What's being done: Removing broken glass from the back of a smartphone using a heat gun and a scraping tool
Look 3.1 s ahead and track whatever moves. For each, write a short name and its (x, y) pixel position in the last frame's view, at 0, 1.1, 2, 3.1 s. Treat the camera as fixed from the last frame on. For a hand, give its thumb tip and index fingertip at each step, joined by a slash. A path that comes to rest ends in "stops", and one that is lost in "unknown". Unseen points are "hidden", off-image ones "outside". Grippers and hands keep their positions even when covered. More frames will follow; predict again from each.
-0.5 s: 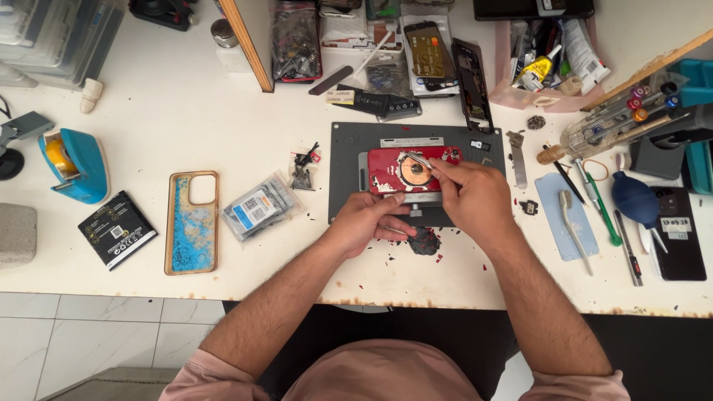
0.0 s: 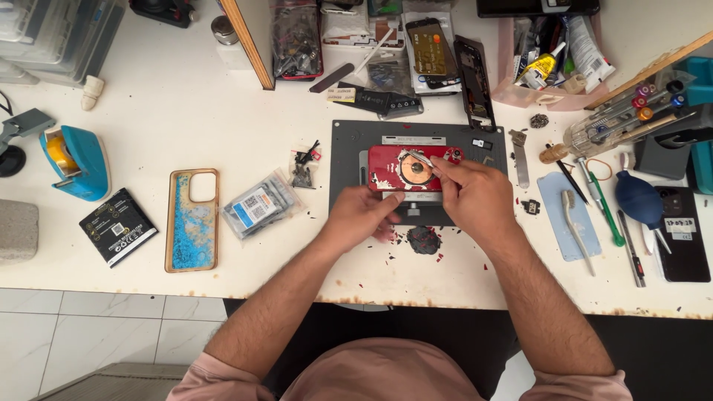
left hand: (404, 196)/(395, 204) (390, 213)/(385, 131) stops

